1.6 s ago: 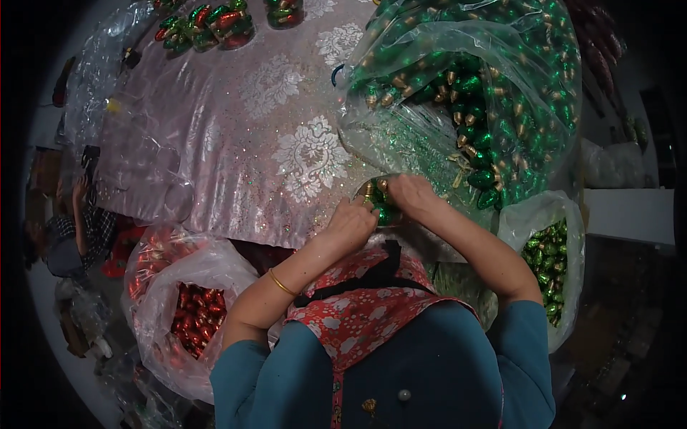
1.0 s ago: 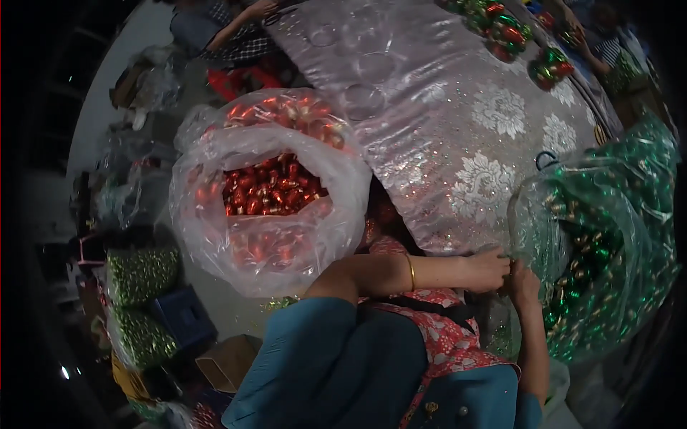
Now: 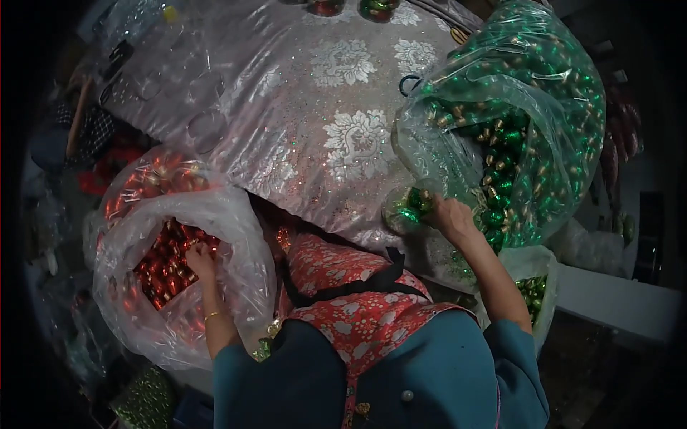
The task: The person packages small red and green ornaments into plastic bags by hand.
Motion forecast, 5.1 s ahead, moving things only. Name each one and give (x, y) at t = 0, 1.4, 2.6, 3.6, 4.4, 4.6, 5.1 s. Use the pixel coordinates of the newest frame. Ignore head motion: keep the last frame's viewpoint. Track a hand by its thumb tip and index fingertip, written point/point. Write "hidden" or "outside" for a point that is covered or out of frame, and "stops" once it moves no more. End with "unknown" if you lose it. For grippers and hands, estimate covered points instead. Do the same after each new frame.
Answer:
clear plastic tub of ornaments: (408, 210) (412, 204) (416, 200) (425, 203) (421, 200) (429, 200) (422, 202)
red glitter bulb ornament: (196, 247) hidden (415, 188) (416, 186) (416, 186) (425, 186) (410, 196)
dark green glitter bulb ornament: hidden hidden hidden hidden hidden (500, 125) (428, 187)
left hand: (204, 245)/(200, 244) (402, 228)/(404, 226) (397, 227)/(403, 221) (411, 235)/(418, 207) (411, 230)/(418, 206) (411, 204)/(417, 186) (411, 186)/(421, 170)
right hand: (430, 219)/(436, 198) (423, 231)/(431, 215) (421, 210)/(413, 195) (484, 126)/(493, 117) (489, 115)/(491, 106) (500, 127)/(502, 124) (444, 201)/(450, 195)

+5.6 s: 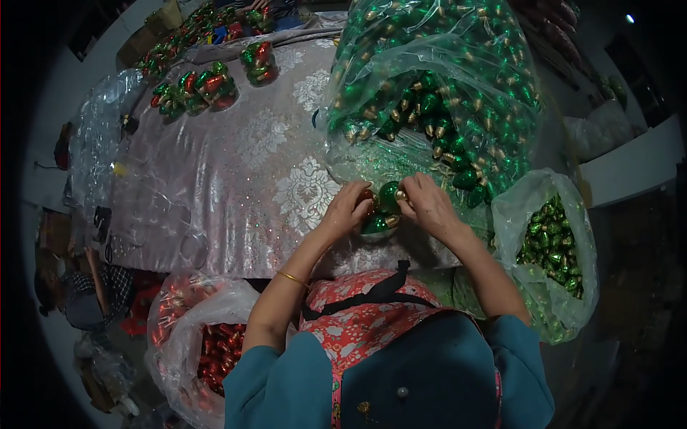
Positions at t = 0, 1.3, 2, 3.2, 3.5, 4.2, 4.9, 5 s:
dark green glitter bulb ornament: (390, 196) (381, 195) hidden (378, 195) (381, 189) (383, 195) (376, 197) (375, 197)
lime green glitter bulb ornament: hidden hidden (379, 201) (363, 213) (374, 209) (362, 215) stops
red glitter bulb ornament: hidden hidden hidden hidden hidden hidden (382, 204) (399, 197)
left hand: (367, 206)/(368, 185) (364, 209)/(363, 187) (364, 198)/(372, 186) (326, 224)/(326, 219) (221, 337)/(218, 334) (245, 339)/(241, 341) (362, 214)/(357, 196) (370, 210)/(363, 189)
right hand: (403, 200)/(405, 190) (517, 255)/(526, 253) (381, 213)/(383, 185) (381, 225)/(386, 202) (396, 216)/(397, 193) (395, 204)/(394, 187) (398, 201)/(389, 189) (418, 189)/(411, 178)

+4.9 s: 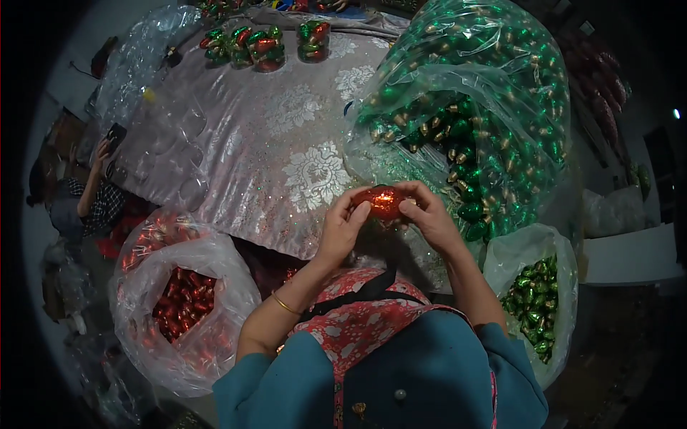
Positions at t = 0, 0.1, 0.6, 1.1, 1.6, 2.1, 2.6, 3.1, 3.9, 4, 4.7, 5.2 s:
clear plastic tub of ornaments: (383, 214) (383, 211) (378, 212) (377, 212) (373, 210) (374, 200) (359, 197) (281, 78) (286, 39) stops
dark green glitter bulb ornament: (380, 195) (380, 195) (383, 194) (382, 193) (382, 192) (382, 172) (365, 174) (279, 60) (288, 24) stops
lime green glitter bulb ornament: (364, 209) (367, 209) (366, 204) (366, 199) (365, 195) (362, 182) (341, 181) (266, 70) (274, 29) stops
red glitter bulb ornament: (384, 203) (403, 203) (384, 219) (379, 217) (375, 216) (384, 193) (363, 192) (284, 58) (287, 25) (281, 24) stops
dark green glitter bulb ornament: hidden hidden hidden hidden hidden (423, 150) (412, 167) (417, 176) (428, 191) (429, 190) (429, 179) (432, 169)
clear plastic tub: hidden hidden hidden hidden hidden hidden hidden hidden hidden hidden (186, 155) (176, 188)
left hand: (363, 205)/(363, 188) (371, 207)/(371, 184) (370, 218)/(377, 197) (368, 220)/(379, 193) (364, 222)/(376, 191) (350, 237)/(355, 209) (334, 225)/(333, 214) (273, 92)/(267, 81) (290, 50)/(279, 54) (298, 57)/(291, 59) (230, 96)/(219, 82) (190, 183)/(169, 176)
right hand: (400, 205)/(396, 192) (423, 201)/(419, 189) (393, 226)/(386, 206) (388, 234)/(382, 211) (377, 232)/(384, 206) (413, 155)/(425, 149) (407, 175)/(418, 176) (411, 182)/(422, 185) (418, 191)/(428, 191) (417, 191)/(428, 191) (419, 182)/(427, 182) (423, 177)/(428, 178)

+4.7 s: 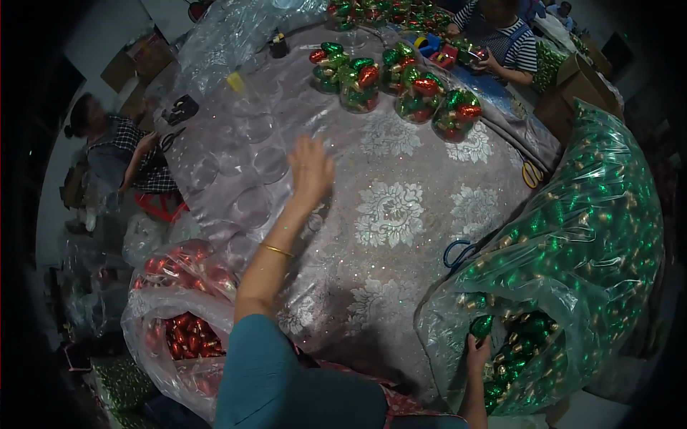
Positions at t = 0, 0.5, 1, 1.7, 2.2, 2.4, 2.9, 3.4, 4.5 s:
dark green glitter bulb ornament: (481, 327) (490, 316) (467, 340) (445, 344) (431, 365) (455, 386) (411, 369) (418, 372) (418, 372)
clear plastic tub: (249, 217) (226, 251) (269, 271) (291, 281) (320, 276) (379, 337) (410, 384) (417, 386) hidden
left hand: (327, 160)/(319, 135) (244, 252)/(221, 235) (272, 281)/(271, 273) (299, 305)/(298, 288) (304, 298)/(306, 292) (355, 361)/(360, 360) (391, 391)/(399, 390) (385, 397)/(398, 391) outside
right hand: (470, 337)/(477, 338) (476, 331)/(481, 331) (480, 373)/(480, 369) (451, 380)/(453, 373) (440, 405)/(445, 400) (458, 426)/(462, 421) (442, 409)/(456, 406) outside outside

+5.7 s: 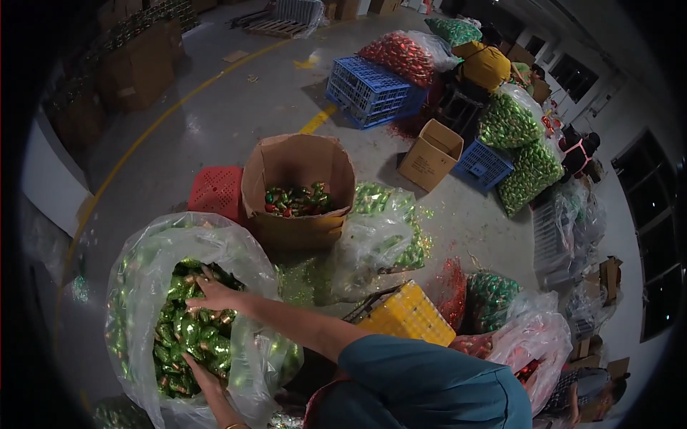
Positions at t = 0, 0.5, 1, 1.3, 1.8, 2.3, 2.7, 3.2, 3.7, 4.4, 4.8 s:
lime green glitter bulb ornament: hidden hidden hidden hidden hidden hidden hidden hidden hidden (187, 418) outside
left hand: (182, 353)/(190, 349) (225, 402)/(213, 396) outside outside outside outside outside outside outside outside outside
right hand: (188, 302)/(199, 273) (213, 316)/(215, 284) (234, 367)/(219, 361) (224, 346)/(211, 342) (221, 355)/(214, 352) outside outside outside outside (194, 414)/(175, 400) outside

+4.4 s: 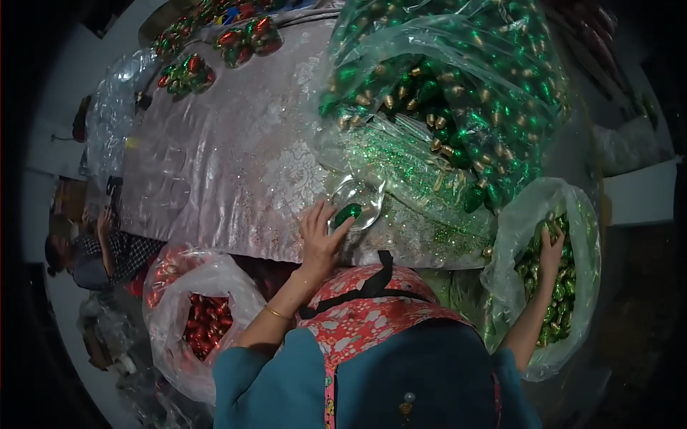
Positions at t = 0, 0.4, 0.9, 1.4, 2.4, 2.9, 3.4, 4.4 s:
clear plastic tub: (356, 204) (357, 202) (359, 199) (374, 203) (363, 205) stops
lime green glitter bulb ornament: (553, 228) (362, 188) (352, 189) (356, 205) (337, 201) (343, 199) stops
red glitter bulb ornament: hidden hidden hidden hidden (211, 341) (332, 208) (368, 195) hidden
left hand: (337, 237)/(351, 218) (343, 236)/(359, 221) (346, 232)/(359, 215) (254, 269)/(243, 259) (216, 334)/(215, 343) (340, 224)/(318, 195) (351, 237)/(353, 219) (353, 241)/(358, 224)
right hand: (544, 230)/(553, 227) (374, 200)/(367, 176) (376, 195)/(373, 183) (367, 194)/(363, 189) (371, 175)/(370, 165) (337, 193)/(332, 184) (372, 189)/(371, 180) (368, 190)/(372, 190)

